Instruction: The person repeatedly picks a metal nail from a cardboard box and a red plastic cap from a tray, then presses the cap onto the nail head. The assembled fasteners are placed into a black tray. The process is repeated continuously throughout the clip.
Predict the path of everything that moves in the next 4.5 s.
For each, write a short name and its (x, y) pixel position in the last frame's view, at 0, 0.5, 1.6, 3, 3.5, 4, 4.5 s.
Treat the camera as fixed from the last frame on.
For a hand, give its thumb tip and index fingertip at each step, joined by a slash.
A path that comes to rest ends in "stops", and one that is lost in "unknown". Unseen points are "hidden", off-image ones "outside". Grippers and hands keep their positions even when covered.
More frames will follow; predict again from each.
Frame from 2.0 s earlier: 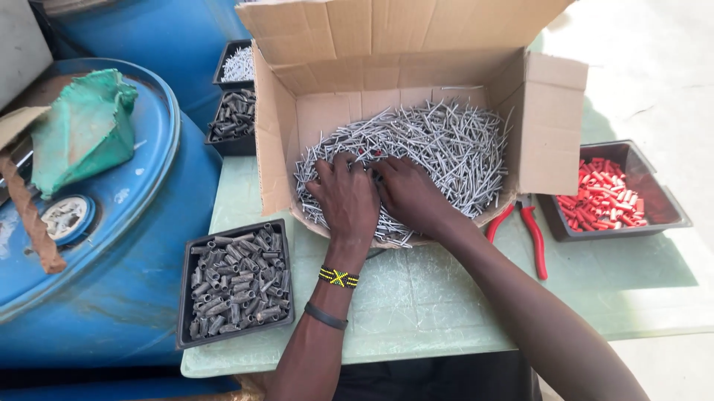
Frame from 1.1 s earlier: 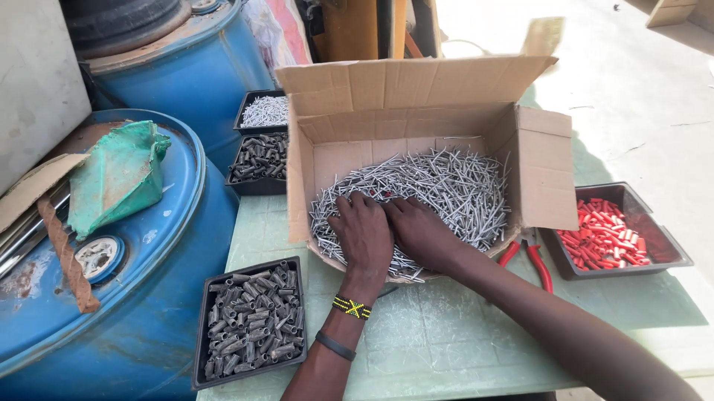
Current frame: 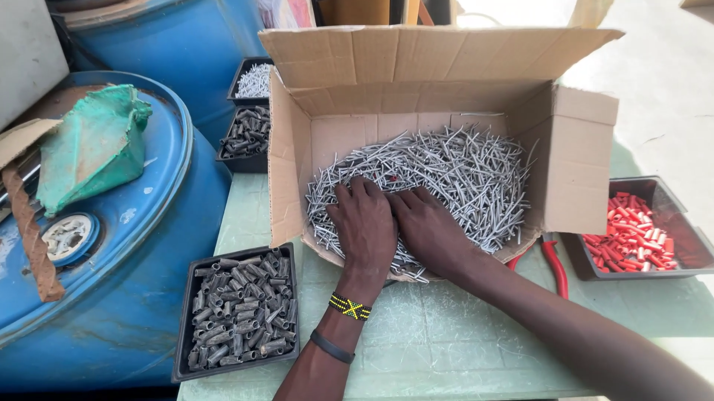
left hand: (373, 200)/(368, 190) (381, 186)/(375, 191) (381, 182)/(380, 184) (377, 183)/(377, 178) (383, 183)/(381, 182) (380, 185)/(378, 186) (382, 192)/(382, 192)

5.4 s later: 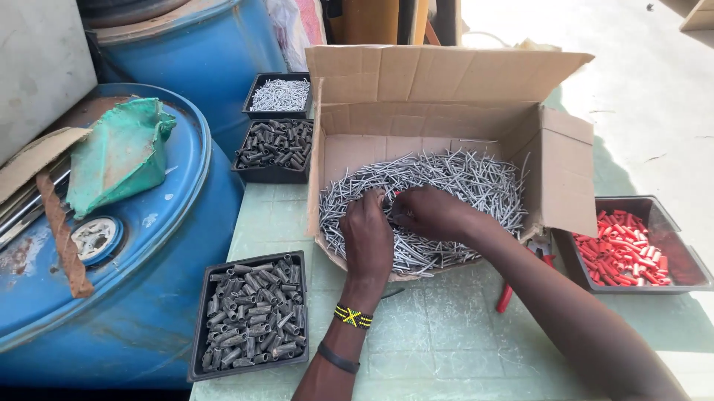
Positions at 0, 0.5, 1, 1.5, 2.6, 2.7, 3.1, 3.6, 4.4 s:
dark grey plastic sleeve: hidden hidden hidden hidden hidden hidden (421, 196) (275, 315) (245, 337)
left hand: (381, 198)/(383, 196) (374, 199)/(380, 196) (373, 199)/(378, 196) (366, 197)/(372, 191) (399, 216)/(407, 198) (400, 219)/(408, 200) (406, 210)/(406, 203) (411, 208)/(402, 207) (392, 216)/(396, 212)
right hand: (400, 218)/(398, 217) (395, 219)/(386, 201) (397, 216)/(388, 207) (387, 213)/(391, 202) (417, 211)/(409, 199) (423, 210)/(410, 199) (427, 199)/(421, 181) (278, 316)/(268, 309) (256, 344)/(252, 342)

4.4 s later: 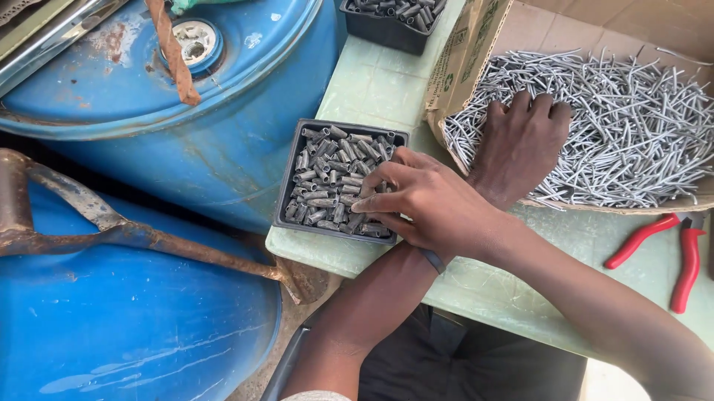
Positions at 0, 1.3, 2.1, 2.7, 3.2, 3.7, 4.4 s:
dark grey plastic sleeve: (359, 205) (415, 176) hidden hidden hidden hidden hidden
left hand: (547, 123)/(554, 120) (557, 114)/(553, 108) (552, 118)/(547, 115) (528, 104)/(550, 97) (514, 120)/(529, 107) (513, 123)/(527, 118) (507, 113)/(506, 124)
right hand: (370, 216)/(366, 213) (426, 184)/(414, 170) (436, 154)/(423, 151) (560, 132)/(561, 108) (572, 129)/(548, 118) (559, 127)/(545, 118) (549, 113)/(531, 116)

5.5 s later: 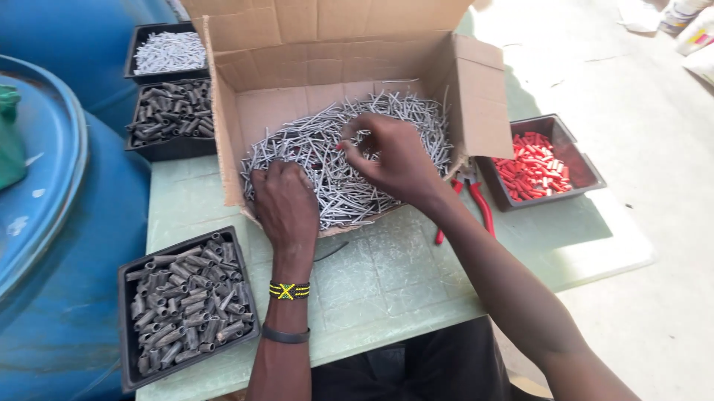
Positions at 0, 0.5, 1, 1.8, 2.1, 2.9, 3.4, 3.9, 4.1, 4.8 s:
small red plastic cap: (339, 146) (554, 157) hidden hidden hidden hidden hidden hidden hidden hidden
small red plastic cap: hidden hidden hidden (279, 133) (279, 133) hidden hidden hidden (298, 101) hidden
left hand: (298, 179)/(301, 186) (297, 175)/(301, 179) (288, 191)/(294, 167) (284, 188)/(268, 157) (283, 186)/(276, 161) (284, 184)/(283, 165) (282, 183)/(283, 166) (288, 186)/(283, 165) (289, 181)/(284, 165) (298, 181)/(295, 168)
right hand: (342, 150)/(344, 137) (566, 164)/(559, 158) (454, 172)/(429, 179) (315, 145)/(294, 114) (307, 107)/(283, 93) (293, 130)/(278, 131) (299, 132)/(296, 121) (287, 113)/(288, 106) (295, 83)/(299, 95) (591, 148)/(579, 136)

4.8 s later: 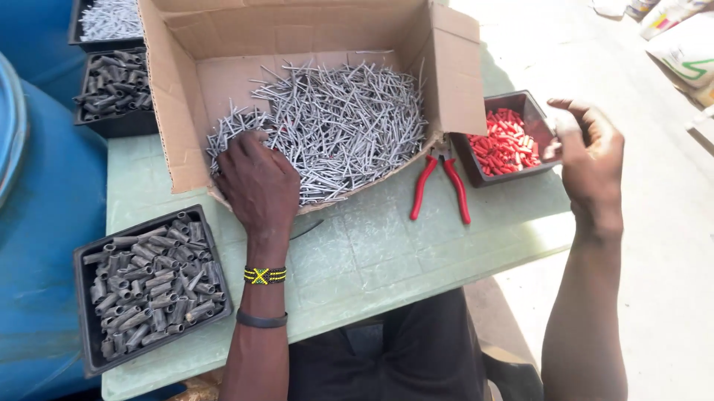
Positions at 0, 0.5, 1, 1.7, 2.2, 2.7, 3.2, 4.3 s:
small red plastic cap: hidden hidden hidden hidden (285, 124) (292, 114) (300, 102) (274, 136)
left hand: (268, 154)/(265, 140) (264, 154)/(263, 144) (262, 159)/(259, 150) (256, 161)/(255, 143) (257, 156)/(263, 141) (263, 161)/(252, 137) (266, 165)/(249, 137) (269, 141)/(273, 138)
right hand: (560, 117)/(549, 106) (230, 294)/(221, 289) (164, 276)/(155, 280) (291, 120)/(284, 128) (282, 144)/(265, 97) (287, 135)/(278, 125) (311, 92)/(302, 93) (309, 103)/(296, 99)

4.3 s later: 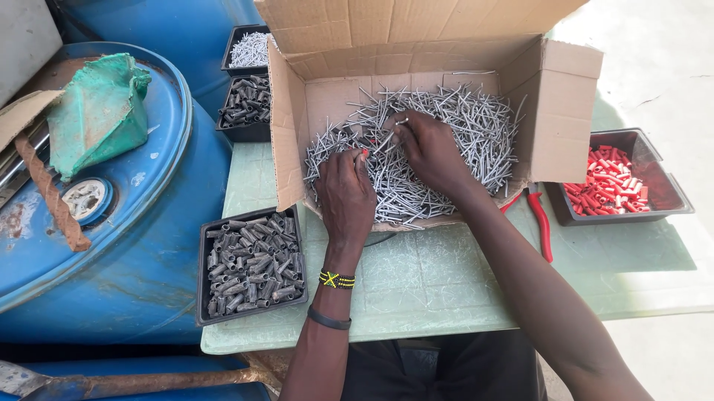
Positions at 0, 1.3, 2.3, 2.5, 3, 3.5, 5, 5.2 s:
small red plastic cap: (365, 153) (366, 156) (368, 156) (380, 159) (438, 138) hidden hidden hidden
left hand: (360, 157)/(363, 154) (363, 160)/(363, 159) (367, 163)/(365, 156) (381, 166)/(377, 159) (379, 165)/(374, 161) (371, 168)/(357, 151) (366, 178)/(340, 151) (366, 179)/(340, 152)
right hand: (400, 127)/(388, 122) (443, 141)/(404, 105) (548, 132)/(529, 124) (413, 173)/(396, 149) (445, 144)/(439, 135) (662, 151)/(642, 130) (359, 143)/(358, 131) (374, 115)/(375, 108)

